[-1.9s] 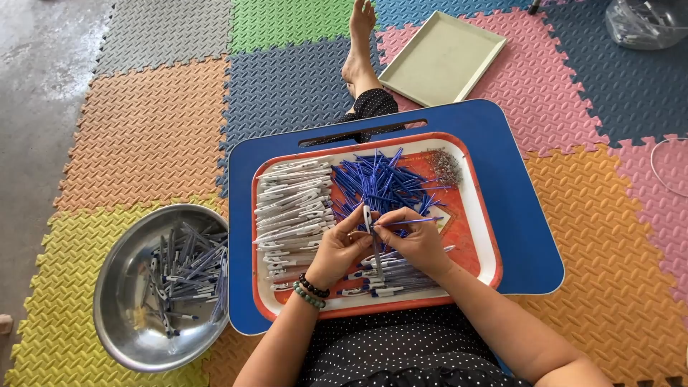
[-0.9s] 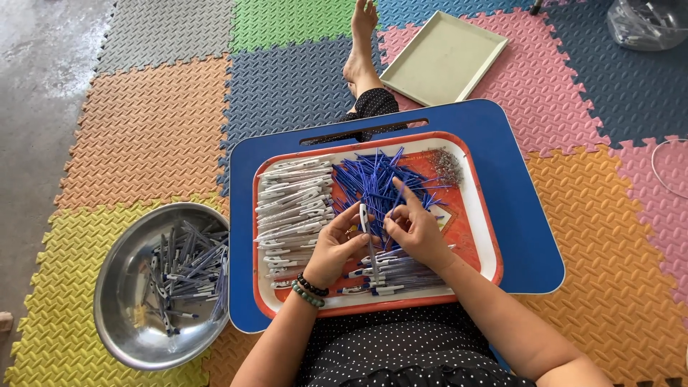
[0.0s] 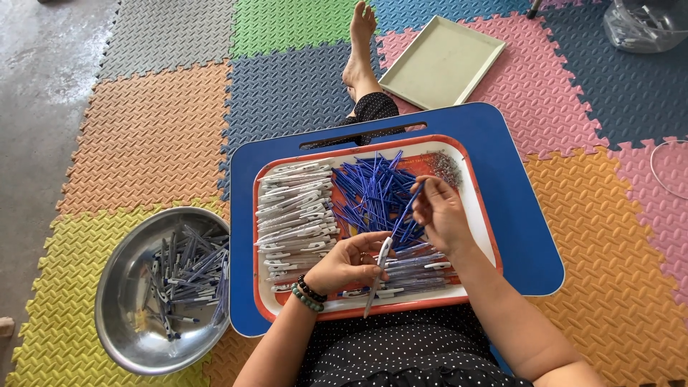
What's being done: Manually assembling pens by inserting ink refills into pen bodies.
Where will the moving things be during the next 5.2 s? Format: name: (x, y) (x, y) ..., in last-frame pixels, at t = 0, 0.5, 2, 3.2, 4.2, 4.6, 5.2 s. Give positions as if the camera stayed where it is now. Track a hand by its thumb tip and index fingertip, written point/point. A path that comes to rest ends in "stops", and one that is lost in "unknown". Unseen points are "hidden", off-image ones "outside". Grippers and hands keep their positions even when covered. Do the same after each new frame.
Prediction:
white and clear pen body: (378, 273) (375, 266) (362, 248) (366, 260) hidden hidden hidden
blue ink refill: (407, 209) (387, 214) (388, 219) (475, 163) (484, 162) stops
left hand: (378, 272)/(388, 234) (376, 264)/(380, 225) (358, 236)/(370, 235) (367, 247)/(379, 232) (365, 254)/(364, 255) (379, 266)/(375, 261) (380, 272)/(376, 264)
right hand: (430, 178)/(419, 179) (391, 210)/(390, 208) (383, 232)/(382, 226) (454, 171)/(459, 175) (462, 175)/(466, 176) stops

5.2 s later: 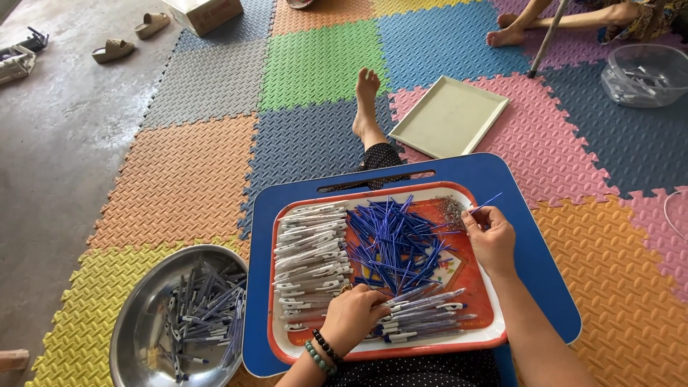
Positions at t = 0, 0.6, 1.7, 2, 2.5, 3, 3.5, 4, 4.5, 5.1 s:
white and clear pen body: hidden (388, 283) (373, 267) (375, 269) (377, 272) (376, 270) (389, 285) (384, 295) (374, 299) (356, 299)
blue ink refill: (485, 203) (485, 203) (409, 256) (408, 258) (405, 268) hidden hidden hidden hidden hidden
blue ink refill: hidden hidden hidden hidden hidden hidden hidden (411, 246) (400, 250) (388, 256)
left hand: (387, 310)/(384, 302) (381, 285)/(379, 275) (376, 274)/(366, 243) (378, 274)/(367, 243) (383, 277)/(369, 243) (377, 275)/(376, 246) (390, 291)/(398, 266) (387, 293)/(390, 252) (374, 275)/(381, 270) (360, 275)/(369, 270)
right hand: (466, 215)/(470, 218) (465, 216)/(471, 217) (379, 263)/(382, 259) (379, 268)/(383, 262) (375, 270)/(382, 267) (398, 260)/(397, 226) (397, 248)/(395, 254) (420, 228)/(409, 228) (389, 256)/(382, 267) (392, 251)/(379, 245)

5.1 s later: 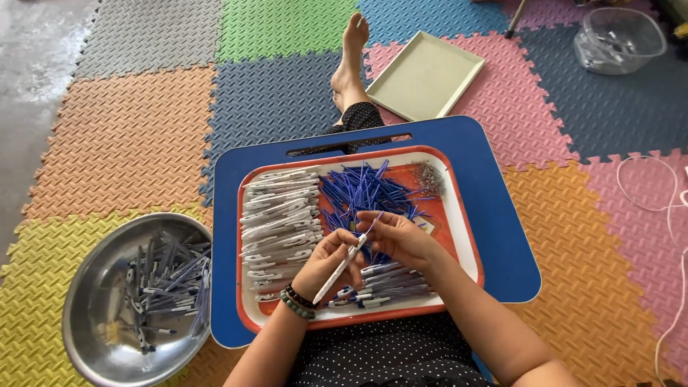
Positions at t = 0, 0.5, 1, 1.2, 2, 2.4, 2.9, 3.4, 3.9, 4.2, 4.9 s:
white and clear pen body: (340, 269) (336, 262) (277, 203) hidden hidden hidden hidden hidden hidden hidden hidden
white and clear pen body: hidden hidden hidden hidden hidden hidden hidden hidden (380, 251) (352, 237) (360, 247)
blue ink refill: (372, 225) (375, 223) (466, 169) (469, 169) (475, 173) (476, 173) (476, 172) (477, 172) (486, 168) (421, 207) (398, 230)
pile of white pen bodies: (282, 231) (282, 231) (282, 231) (282, 231) (295, 233) (294, 234) (292, 235) (287, 229) stops
left hand: (343, 245)/(353, 240) (339, 238)/(352, 237) (273, 208)/(260, 218) (268, 205)/(259, 208) (272, 180)/(264, 166) (340, 183)/(330, 175) (346, 188)/(326, 176) (372, 270)/(364, 266) (363, 256)/(363, 246) (340, 217)/(348, 207) (348, 228)/(356, 218)
right hand: (376, 219)/(362, 214) (392, 202)/(383, 210) (459, 167)/(461, 167) (466, 166)/(465, 166) (476, 168)/(470, 169) (477, 169)/(469, 170) (476, 168)/(468, 169) (485, 166)/(473, 169) (462, 168)/(467, 167) (393, 208)/(398, 206) (364, 242)/(372, 236)

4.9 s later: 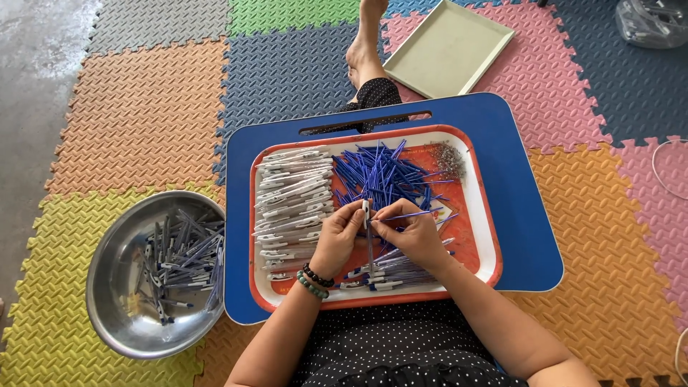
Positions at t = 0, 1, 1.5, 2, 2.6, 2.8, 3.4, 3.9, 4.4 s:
white and clear pen body: (368, 231) (365, 230) (374, 253) (370, 254) (351, 254) (359, 254) (360, 236) (301, 202) hidden
blue ink refill: hidden hidden (392, 210) (393, 208) (395, 206) (398, 203) (402, 197) (487, 142) (468, 149)
left hand: (356, 211)/(364, 201) (357, 213)/(363, 199) (376, 231)/(383, 222) (368, 221)/(378, 215) (363, 225)/(373, 221) (367, 226)/(377, 222) (362, 218)/(375, 216) (278, 200)/(267, 198) (267, 193)/(258, 191)
right hand: (372, 226)/(381, 220) (387, 214)/(398, 177) (402, 191)/(395, 197) (394, 200)/(396, 188) (415, 184)/(404, 181) (407, 194)/(392, 191) (403, 196)/(391, 202) (479, 136)/(466, 136) (453, 146)/(436, 151)

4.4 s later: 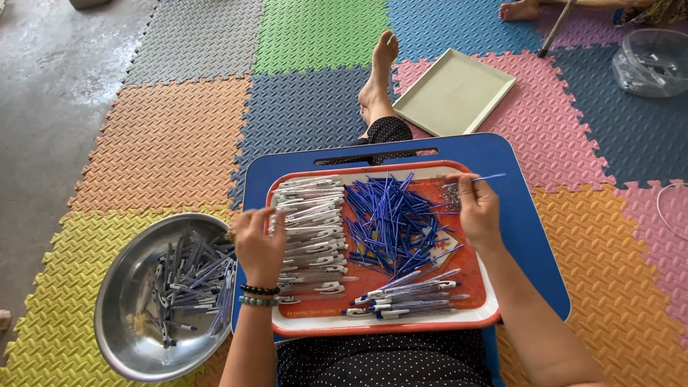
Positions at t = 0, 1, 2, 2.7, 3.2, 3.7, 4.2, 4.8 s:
white and clear pen body: hidden hidden (398, 279) (384, 249) (386, 246) (387, 247) (386, 248) (399, 263)
blue ink refill: (477, 178) hidden (442, 206) (421, 227) (421, 231) (422, 236) (431, 227) hidden
left hand: (283, 213)/(274, 211) (273, 200)/(277, 179) (377, 282)/(377, 274) (387, 250)/(372, 211) (389, 253)/(379, 219) (389, 252)/(376, 217) (388, 252)/(377, 220) (396, 277)/(396, 242)
right hand: (463, 175)/(446, 179) (340, 217)/(323, 200) (426, 214)/(421, 213) (397, 237)/(400, 232) (390, 240)/(396, 235) (389, 242)/(397, 238) (405, 230)/(412, 203) (404, 224)/(407, 237)

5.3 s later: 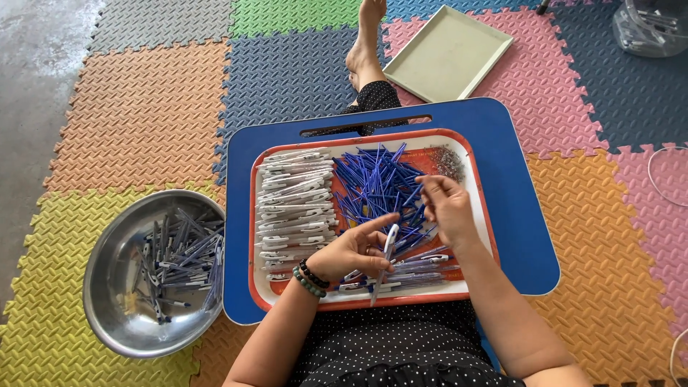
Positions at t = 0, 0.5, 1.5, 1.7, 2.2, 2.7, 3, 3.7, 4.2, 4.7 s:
white and clear pen body: (385, 260) (365, 243) (358, 239) (353, 239) (315, 257) hidden hidden hidden hidden hidden
white and clear pen body: hidden hidden hidden hidden (372, 261) (372, 261) (381, 258) (368, 228) stops
blue ink refill: (414, 197) (408, 200) (397, 207) (401, 205) (500, 161) (498, 164) (499, 164) (427, 198) (405, 211) (408, 213)
left hand: (386, 262)/(394, 214) (365, 227)/(379, 223) (358, 225)/(371, 226) (352, 224)/(366, 225) (299, 252)/(300, 249) (340, 269)/(343, 267) (355, 279)/(349, 273) (358, 204)/(360, 194) stops
right hand: (431, 176)/(422, 180) (395, 208)/(387, 204) (401, 203)/(396, 208) (404, 201)/(399, 205) (494, 158)/(492, 157) (485, 163)/(485, 161) (484, 164)/(485, 162) (399, 200)/(401, 198) (376, 221)/(380, 216) (376, 220)/(381, 216)

